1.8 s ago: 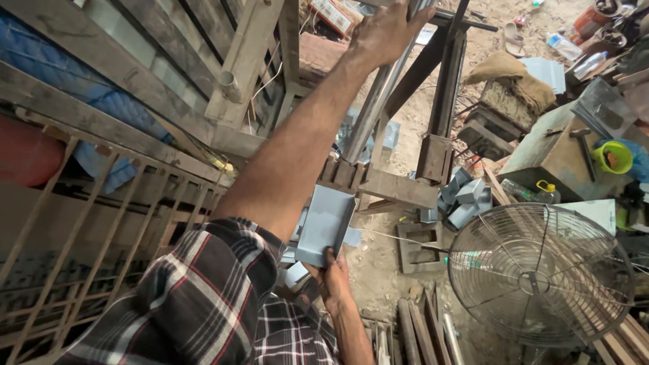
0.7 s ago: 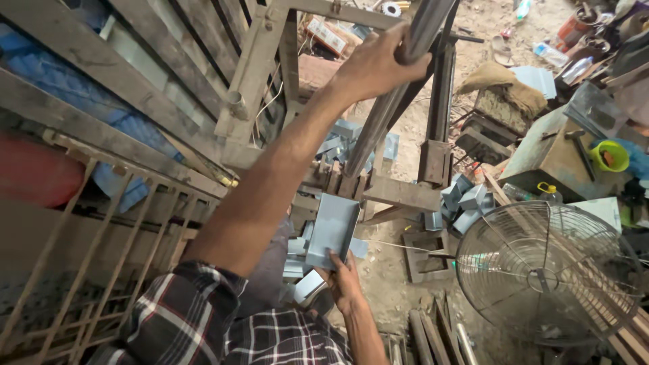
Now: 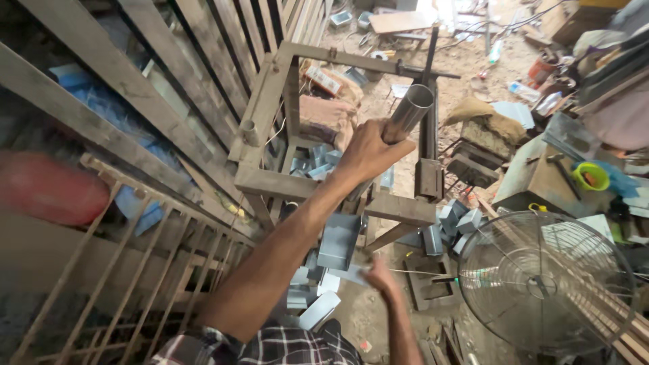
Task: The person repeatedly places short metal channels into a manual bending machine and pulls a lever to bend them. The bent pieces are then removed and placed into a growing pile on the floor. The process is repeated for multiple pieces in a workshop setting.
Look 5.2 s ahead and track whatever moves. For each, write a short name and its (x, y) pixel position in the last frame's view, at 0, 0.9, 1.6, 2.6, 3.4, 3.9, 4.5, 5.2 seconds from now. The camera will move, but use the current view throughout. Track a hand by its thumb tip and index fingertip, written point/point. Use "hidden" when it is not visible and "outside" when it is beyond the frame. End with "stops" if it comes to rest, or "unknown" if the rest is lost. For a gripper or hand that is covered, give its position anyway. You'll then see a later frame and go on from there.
steel pipe lever: (383, 147) (359, 264) (347, 247) (331, 261) (369, 154) (354, 141) (362, 131) (353, 119)
short grey metal channel: (340, 241) (340, 241) (340, 241) (340, 241) (325, 236) (328, 233) (329, 230) (322, 231)
left hand: (411, 145)/(398, 143) (383, 277)/(378, 271) (372, 257)/(362, 257) (365, 315)/(353, 311) (400, 105)/(389, 106) (382, 77)/(378, 90) (396, 60)/(378, 56) (386, 53)/(382, 62)
right hand: (360, 259)/(364, 243) (390, 302)/(362, 307) (353, 236)/(343, 234) (325, 242)/(323, 235) (317, 270)/(314, 250) (313, 258)/(308, 256) (313, 256)/(306, 254) (303, 259)/(299, 259)

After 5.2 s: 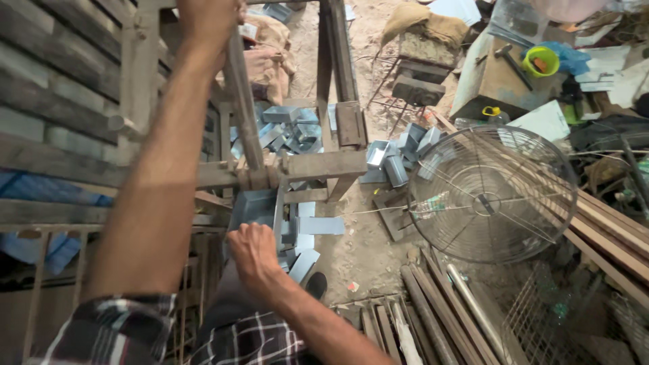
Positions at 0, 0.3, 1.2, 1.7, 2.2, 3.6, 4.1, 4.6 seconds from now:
steel pipe lever: (237, 81) (239, 79) (230, 87) (229, 87) (236, 76) (233, 177) (250, 266) (235, 293)
short grey metal channel: (256, 216) (269, 258) (330, 273) (355, 240) (322, 267) hidden hidden hidden
left hand: outside outside outside/(210, 8) outside/(202, 17) outside/(215, 1) (259, 154)/(210, 150) (277, 286)/(264, 298) (274, 297)/(270, 276)
right hand: (245, 250)/(241, 251) (268, 275)/(266, 261) (330, 267)/(328, 261) (339, 248)/(349, 239) (319, 258)/(316, 258) (386, 291)/(379, 281) (344, 271)/(339, 253) (217, 348)/(208, 301)

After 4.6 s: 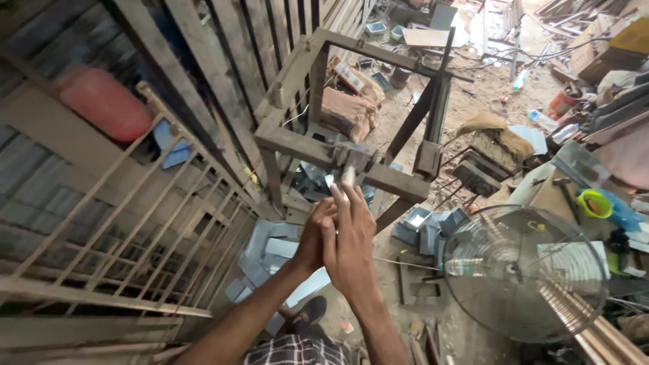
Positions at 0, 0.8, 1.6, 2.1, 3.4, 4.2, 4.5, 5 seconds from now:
steel pipe lever: (340, 203) (328, 217) (322, 220) (339, 185) hidden (389, 105) (382, 104) (394, 85)
short grey metal channel: hidden (248, 288) (248, 288) (248, 288) (252, 273) (240, 244) (270, 221) (293, 212)
left hand: (351, 229)/(353, 215) (256, 363)/(257, 339) outside outside (250, 272)/(241, 270) (230, 246)/(219, 238) (260, 219)/(251, 202) (286, 212)/(282, 195)
right hand: (328, 219)/(338, 187) (317, 227)/(318, 219) (317, 221)/(319, 228) (346, 172)/(345, 175) (294, 296)/(300, 296) (395, 50)/(410, 55) (392, 46)/(403, 48) (395, 11)/(405, 11)

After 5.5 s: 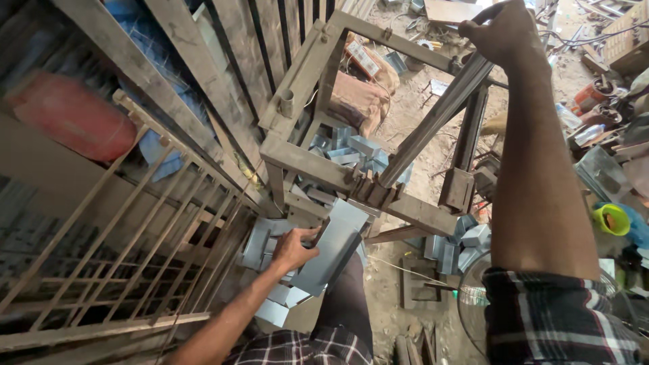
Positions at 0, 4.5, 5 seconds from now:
short grey metal channel: (331, 246) (359, 240) (359, 239)
left hand: (319, 250)/(320, 225) (340, 237)/(341, 221) (342, 234)/(344, 216)

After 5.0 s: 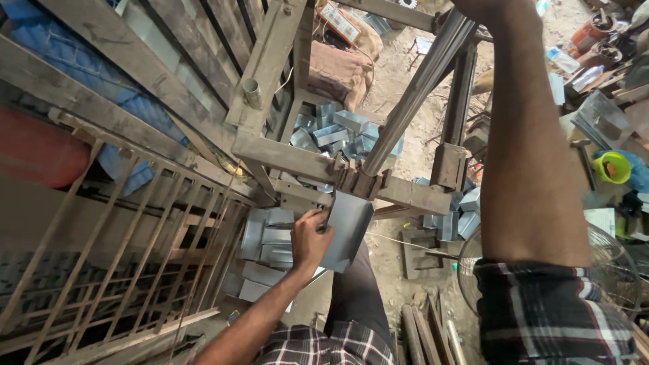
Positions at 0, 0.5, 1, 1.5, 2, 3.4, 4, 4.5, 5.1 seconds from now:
steel pipe lever: hidden (422, 98) (426, 139) (407, 216) (370, 261) (377, 264) (377, 262) stops
short grey metal channel: (346, 231) (345, 224) (344, 220) (342, 236) (346, 268) stops
left hand: (329, 225)/(330, 206) (331, 219)/(326, 204) (333, 210)/(326, 194) (324, 209)/(325, 183) (388, 281)/(386, 260) (398, 290)/(395, 278) (395, 287)/(395, 274) (402, 290)/(399, 279) (393, 287)/(393, 272)

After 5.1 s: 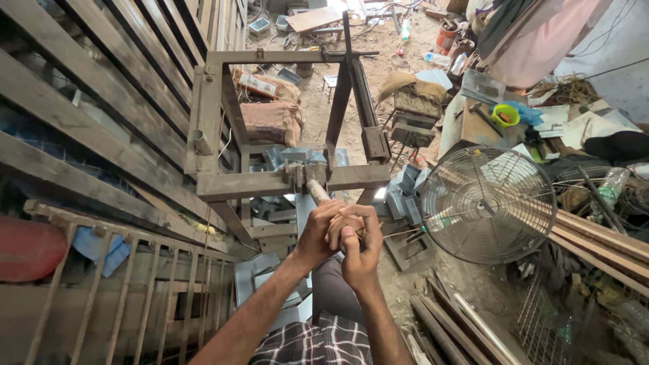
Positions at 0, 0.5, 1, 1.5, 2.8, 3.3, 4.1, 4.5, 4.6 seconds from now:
steel pipe lever: (329, 208) (329, 214) (334, 218) (330, 161) (320, 89) stops
short grey metal channel: (305, 213) (305, 213) (305, 213) (314, 232) (319, 209) (318, 199) (348, 250) (326, 248) (322, 242)
left hand: (352, 230)/(347, 219) (357, 240)/(351, 232) (362, 231)/(350, 226) (365, 162)/(360, 156) (343, 51)/(333, 69) (340, 49)/(331, 66) stops
right hand: (347, 225)/(344, 213) (348, 242)/(337, 249) (395, 231)/(382, 217) (319, 253)/(318, 253) (293, 203)/(307, 209) (294, 198)/(314, 208) (354, 278)/(358, 256) (342, 256)/(345, 245) (337, 251)/(339, 241)

